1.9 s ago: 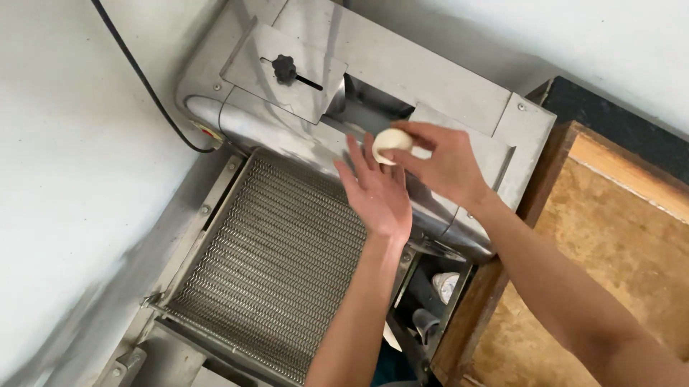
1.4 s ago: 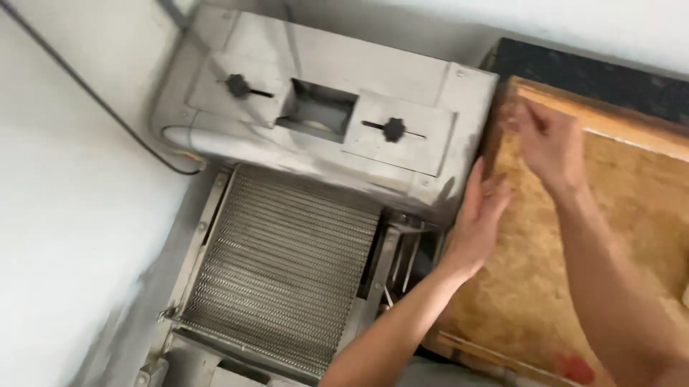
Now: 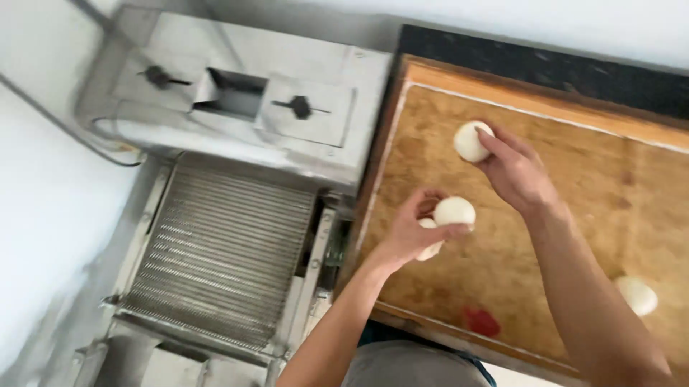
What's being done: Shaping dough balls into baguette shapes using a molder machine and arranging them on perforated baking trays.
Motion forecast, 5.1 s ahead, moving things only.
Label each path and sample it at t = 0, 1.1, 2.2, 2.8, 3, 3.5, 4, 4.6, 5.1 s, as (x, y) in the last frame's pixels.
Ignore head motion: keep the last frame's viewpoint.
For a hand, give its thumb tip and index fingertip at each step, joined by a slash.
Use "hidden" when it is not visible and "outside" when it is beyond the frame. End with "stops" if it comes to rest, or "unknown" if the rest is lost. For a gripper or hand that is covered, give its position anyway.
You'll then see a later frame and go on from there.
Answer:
round dough ball: (454, 213) (279, 104) hidden hidden hidden hidden hidden hidden hidden
round dough ball: (427, 240) (315, 155) hidden hidden hidden hidden hidden hidden hidden
round dough ball: (635, 296) hidden (603, 277) (273, 92) (220, 82) hidden hidden hidden hidden
left hand: (463, 233)/(445, 195) (274, 154)/(303, 133) (380, 222)/(363, 183) (343, 202)/(330, 177) (308, 216)/(291, 197) (260, 320)/(254, 298) outside outside outside
right hand: (479, 136)/(474, 123) (293, 101)/(296, 96) (604, 268)/(617, 273) (361, 100)/(359, 93) (277, 96)/(277, 76) (383, 97)/(373, 82) outside outside outside

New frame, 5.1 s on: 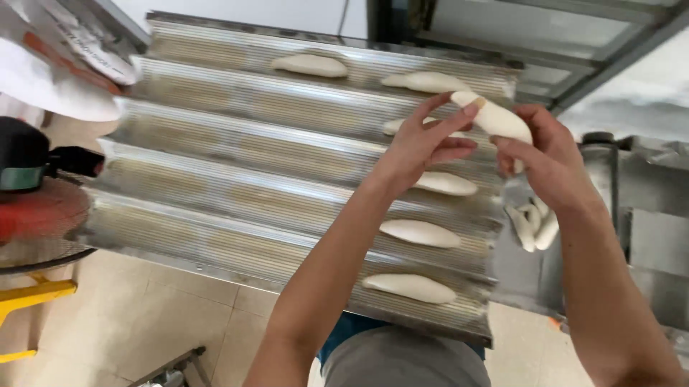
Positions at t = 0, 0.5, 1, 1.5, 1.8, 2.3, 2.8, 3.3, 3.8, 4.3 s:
shaped dough roll: (495, 120) (216, 58) (205, 53) stops
shaped dough roll: hidden hidden hidden (566, 214) (570, 207) (332, 113) (325, 115) stops
shaped dough roll: hidden hidden hidden hidden hidden hidden hidden (563, 207) (419, 173) (323, 162)
left hand: (464, 117)/(453, 102) (169, 39)/(172, 44) (149, 34)/(136, 25) (404, 118)/(405, 110) (521, 160)/(510, 139) (305, 88)/(305, 90) (290, 86)/(281, 87) (482, 148)/(473, 144) (396, 158)/(396, 156) (290, 153)/(277, 149)
right hand: (503, 145)/(501, 120) (200, 57)/(202, 46) (455, 89)/(458, 74) (552, 234)/(565, 223) (584, 198)/(580, 195) (334, 119)/(331, 97) (575, 164)/(584, 154) (576, 211)/(582, 207) (425, 192)/(424, 165) (412, 163)/(412, 146)

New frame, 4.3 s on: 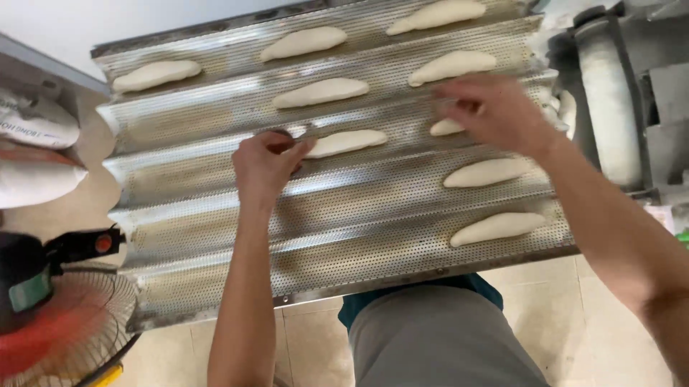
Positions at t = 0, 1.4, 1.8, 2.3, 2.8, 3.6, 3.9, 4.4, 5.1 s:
shaped dough roll: hidden (438, 169) (346, 205) (386, 195) stops
shaped dough roll: hidden hidden hidden hidden (631, 97) (376, 243) (372, 246) (411, 247) (411, 247)
shaped dough roll: hidden hidden hidden hidden hidden hidden hidden (568, 131) (643, 126)
left hand: (315, 144)/(296, 145) (425, 167)/(414, 160) (321, 214)/(314, 208) (421, 180)/(420, 168) (622, 138)/(607, 126) (364, 249)/(343, 241) (352, 247)/(326, 237) (499, 184)/(489, 176) (635, 145)/(603, 134)
right hand: (450, 108)/(443, 89) (467, 178)/(459, 156) (385, 212)/(377, 196) (596, 115)/(596, 114) (632, 103)/(645, 85) (412, 252)/(401, 239) (567, 140)/(565, 125) (560, 137)/(575, 135) (653, 118)/(633, 124)

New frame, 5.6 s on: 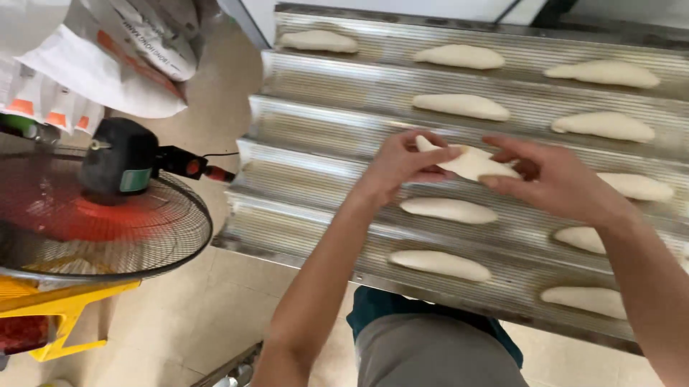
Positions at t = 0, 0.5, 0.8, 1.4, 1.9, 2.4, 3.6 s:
shaped dough roll: (466, 161) (331, 102) stops
shaped dough roll: hidden hidden hidden (648, 245) outside (416, 189) (339, 158)
left hand: (453, 150)/(444, 145) (310, 94)/(295, 87) (295, 82)/(281, 81) (450, 135)/(445, 123) (682, 216)/(664, 191) (415, 175)/(415, 168) (352, 157)/(345, 136)
right hand: (489, 185)/(484, 147) (359, 113)/(345, 94) (488, 104)/(482, 80) (622, 250)/(649, 248) outside (441, 204)/(444, 179) (580, 232)/(577, 210)

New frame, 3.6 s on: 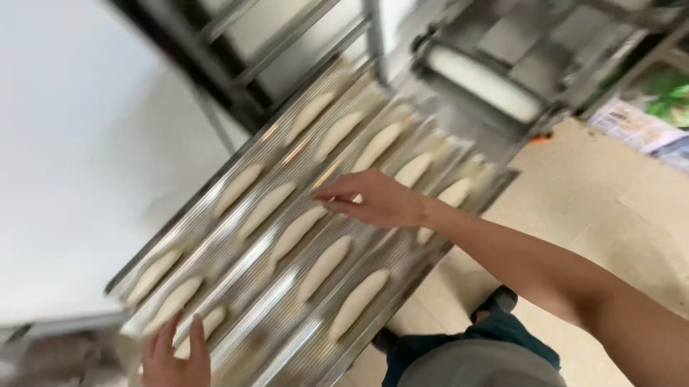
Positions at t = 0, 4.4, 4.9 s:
right hand: (335, 207)/(318, 200) outside outside

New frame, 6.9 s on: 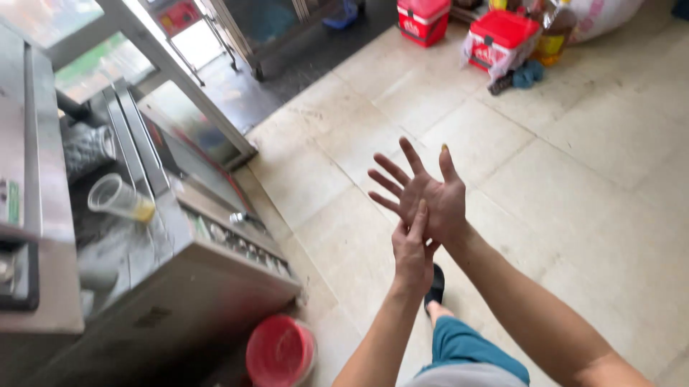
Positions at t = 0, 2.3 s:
left hand: (425, 203)/(425, 202) (514, 188)/(536, 191)
right hand: (450, 146)/(402, 135) outside

